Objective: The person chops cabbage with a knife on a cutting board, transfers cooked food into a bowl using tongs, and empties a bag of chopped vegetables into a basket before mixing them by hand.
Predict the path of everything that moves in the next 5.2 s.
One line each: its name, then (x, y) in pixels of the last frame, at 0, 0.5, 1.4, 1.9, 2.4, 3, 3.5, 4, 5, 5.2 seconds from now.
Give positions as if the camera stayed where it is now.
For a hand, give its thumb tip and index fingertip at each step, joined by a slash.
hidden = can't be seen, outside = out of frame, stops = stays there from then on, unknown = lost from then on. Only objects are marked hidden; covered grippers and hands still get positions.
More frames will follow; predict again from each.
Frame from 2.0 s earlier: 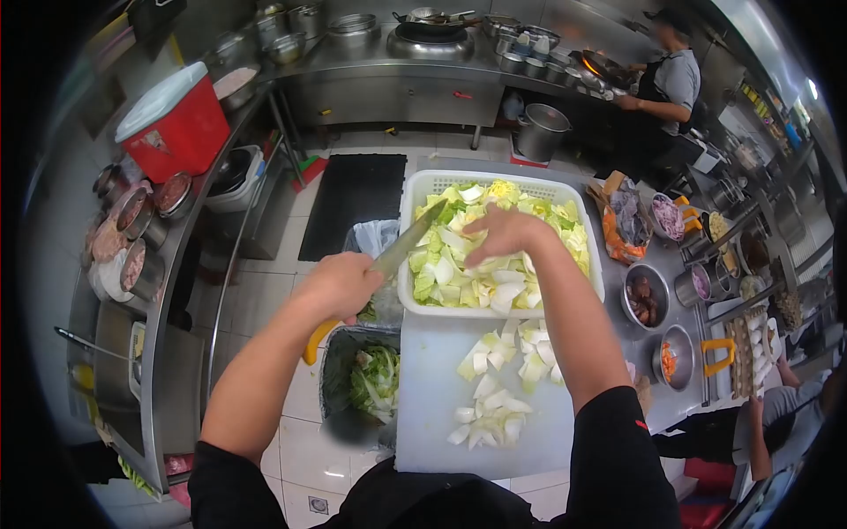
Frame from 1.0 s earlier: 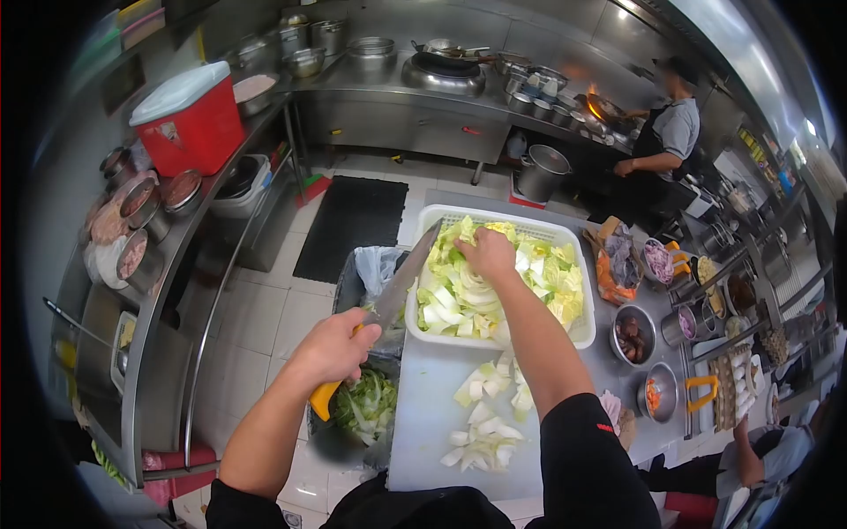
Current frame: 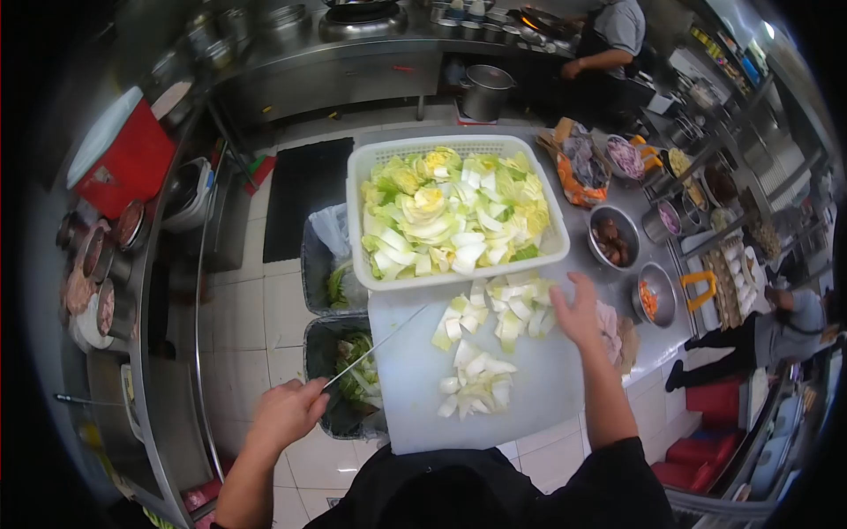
yellow-handled chef's knife: (352, 365) (402, 378) (429, 351) (348, 244) (311, 343) (415, 400) (466, 419) (397, 305) (470, 346) (470, 346)
large handful of chopped cabbage: (492, 331) (487, 372) (510, 302) (430, 191) hidden hidden hidden hidden hidden hidden
small handful of chopped cabbage: hidden hidden (478, 377) (478, 377) (478, 377) (477, 390) (506, 375) (460, 198) hidden hidden
left hand: (324, 400)/(324, 384) (383, 400)/(381, 388) (422, 367)/(417, 375) (342, 254)/(336, 260) (299, 367)/(304, 345) (388, 420)/(390, 401) (448, 436)/(448, 412) (388, 341)/(380, 307) (493, 390)/(493, 377) (476, 250)/(469, 235)
right hand: (546, 293)/(564, 275) (488, 396)/(502, 338) (472, 293)/(488, 270) (418, 202)/(434, 171) (532, 290)/(537, 288) (462, 421)/(498, 366) (500, 369)/(515, 359) (462, 190)/(473, 175) (666, 400)/(664, 400) (692, 437)/(692, 438)

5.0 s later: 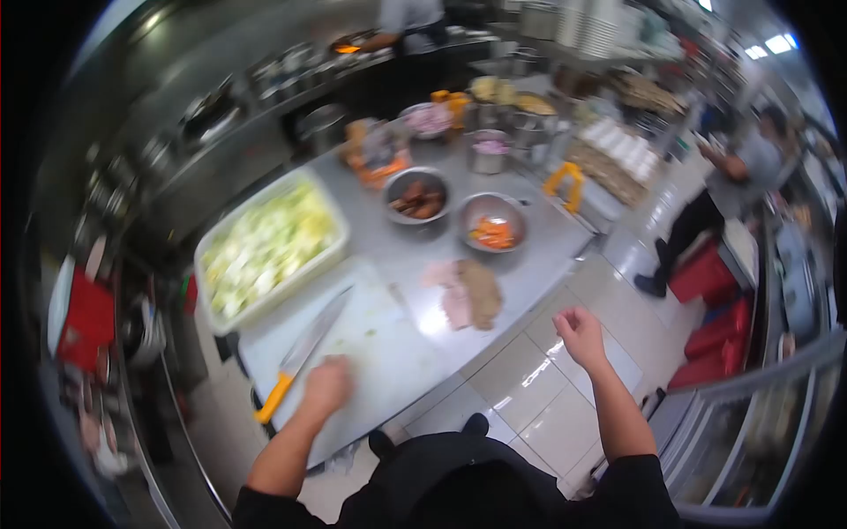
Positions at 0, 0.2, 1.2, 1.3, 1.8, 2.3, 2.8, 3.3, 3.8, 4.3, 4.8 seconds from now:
white square bowl: hidden hidden hidden hidden (631, 10) (631, 10) (637, 6) (662, 16) (708, 99) (726, 147) (760, 182)
left hand: (344, 379)/(342, 368) (253, 273)/(245, 265) (658, 122)/(649, 115) (671, 118)/(663, 111) (653, 21)/(648, 14) (641, 11)/(634, 8) (644, 10)/(640, 3) (665, 29)/(668, 23) (712, 99)/(716, 98) (718, 127)/(720, 123) (718, 132)/(716, 131)
right hand: (556, 318)/(558, 320) (643, 340)/(646, 341) (689, 376)/(687, 387) (696, 354)/(694, 365) (700, 215)/(701, 217) (699, 213)/(699, 219) (671, 44)/(673, 31) (658, 29)/(659, 11) (713, 106)/(705, 107) (735, 153)/(730, 151) (761, 182)/(759, 183)

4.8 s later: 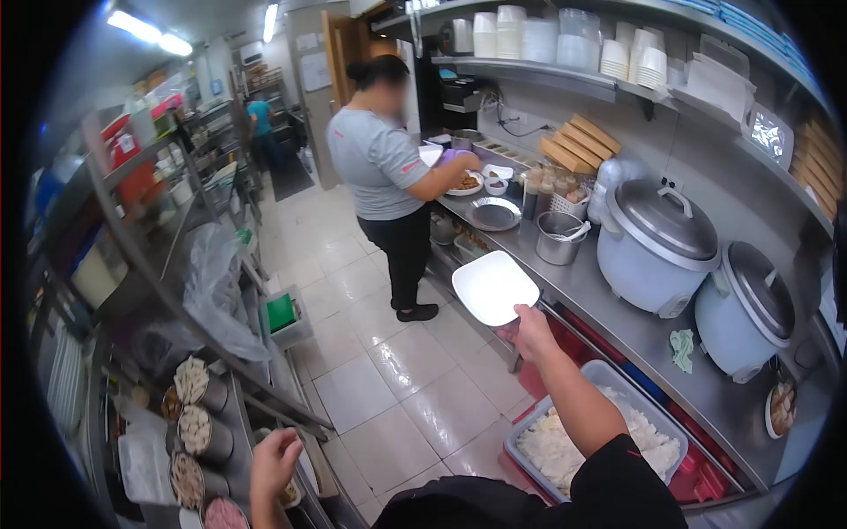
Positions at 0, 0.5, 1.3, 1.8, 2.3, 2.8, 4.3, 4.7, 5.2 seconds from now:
white square bowl: (495, 287) (506, 243) (495, 204) stops
left hand: (301, 444)/(294, 437) (361, 411)/(354, 412) (353, 303)/(353, 308) (367, 329)/(364, 335) (397, 319)/(393, 324) (401, 341)/(398, 346) (463, 205)/(461, 204) (473, 178)/(471, 179) (404, 348)/(400, 354)
right hand: (516, 306)/(507, 305) (518, 249)/(511, 256) (499, 215)/(509, 216) (491, 245)/(499, 237) stops

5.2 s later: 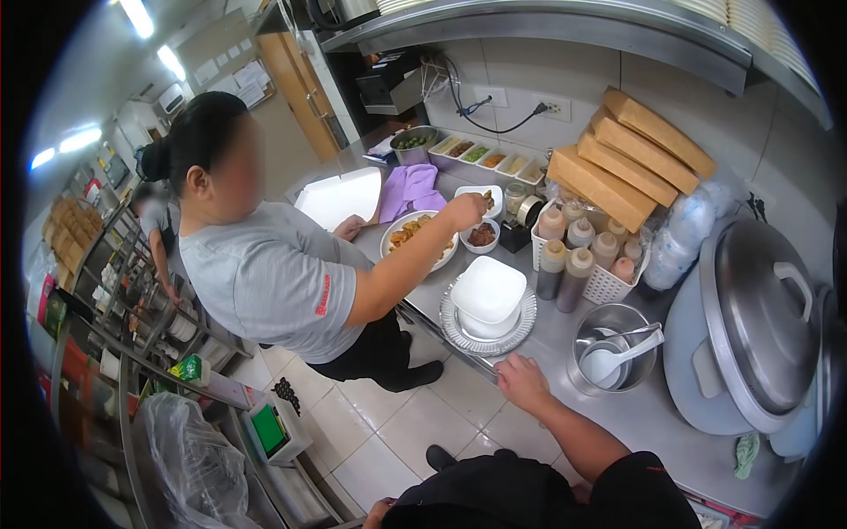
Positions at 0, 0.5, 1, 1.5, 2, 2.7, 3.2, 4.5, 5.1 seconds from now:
metal tongs: (486, 197) (486, 197) (486, 197) (486, 197) (486, 197) (486, 197) (486, 197) (397, 250) (412, 222)
left hand: (409, 509)/(406, 509) (411, 484)/(410, 487) (450, 258)/(448, 263) (405, 512)/(405, 515) (409, 502)/(408, 505) (421, 449)/(415, 444) (403, 284)/(396, 273) (387, 266)/(394, 269) (412, 225)/(403, 229)
right hand: (502, 377)/(498, 370) (501, 378)/(497, 370) (502, 378)/(498, 371) (502, 378)/(498, 372) (502, 377)/(497, 369) (502, 377)/(498, 370) (502, 377)/(499, 370) (498, 355)/(509, 339) (503, 324)/(513, 318)

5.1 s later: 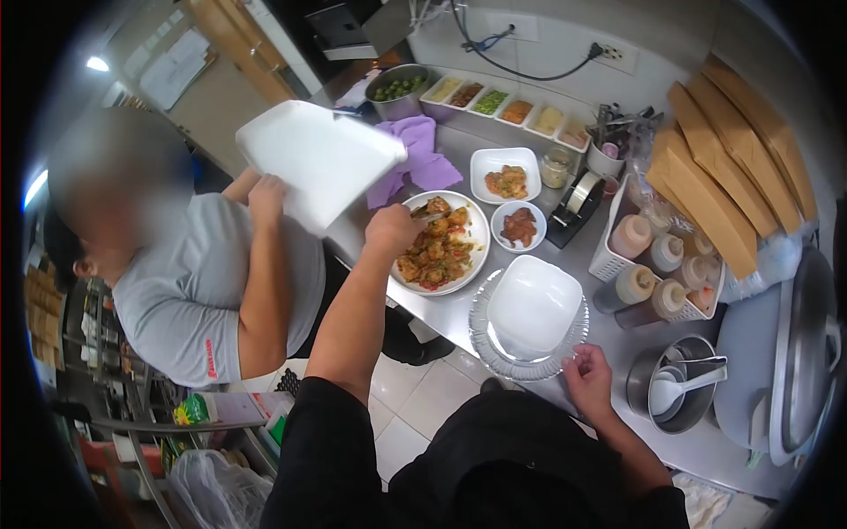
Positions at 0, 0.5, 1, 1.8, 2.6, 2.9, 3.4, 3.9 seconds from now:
metal tongs: (421, 218) (466, 232) (459, 296) (482, 301) (395, 264) (434, 275) (523, 305) (445, 289)
left hand: (423, 225)/(409, 228) (433, 250)/(426, 252) (454, 313)/(442, 301) (488, 316)/(476, 304) (385, 269)/(382, 268) (409, 282)/(405, 273) (485, 315)/(469, 309) (429, 310)/(413, 298)
right hand: (564, 361)/(575, 351) (566, 337)/(585, 317) (561, 331)/(580, 309) stops

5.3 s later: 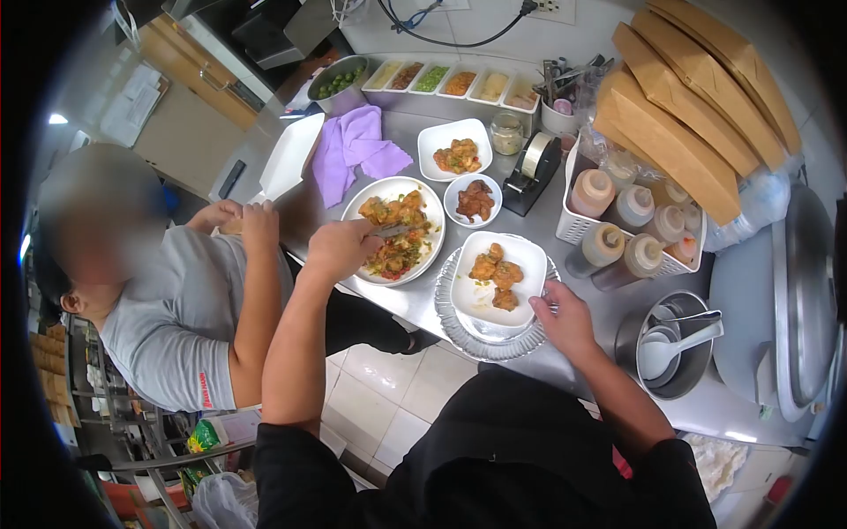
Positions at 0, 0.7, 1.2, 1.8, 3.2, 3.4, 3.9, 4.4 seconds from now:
white square bowl: (499, 278) (498, 277) (498, 277) (497, 272) outside outside hidden hidden
metal tongs: (389, 231) (429, 291) (358, 268) (360, 277) hidden hidden hidden hidden
left hand: (376, 242)/(369, 240) (416, 312)/(408, 292) (352, 289)/(342, 282) (358, 299)/(349, 297) outside outside unknown
right hand: (534, 301)/(543, 285) (548, 309)/(562, 294) (538, 304)/(552, 287) (532, 281)/(535, 273) outside outside unknown

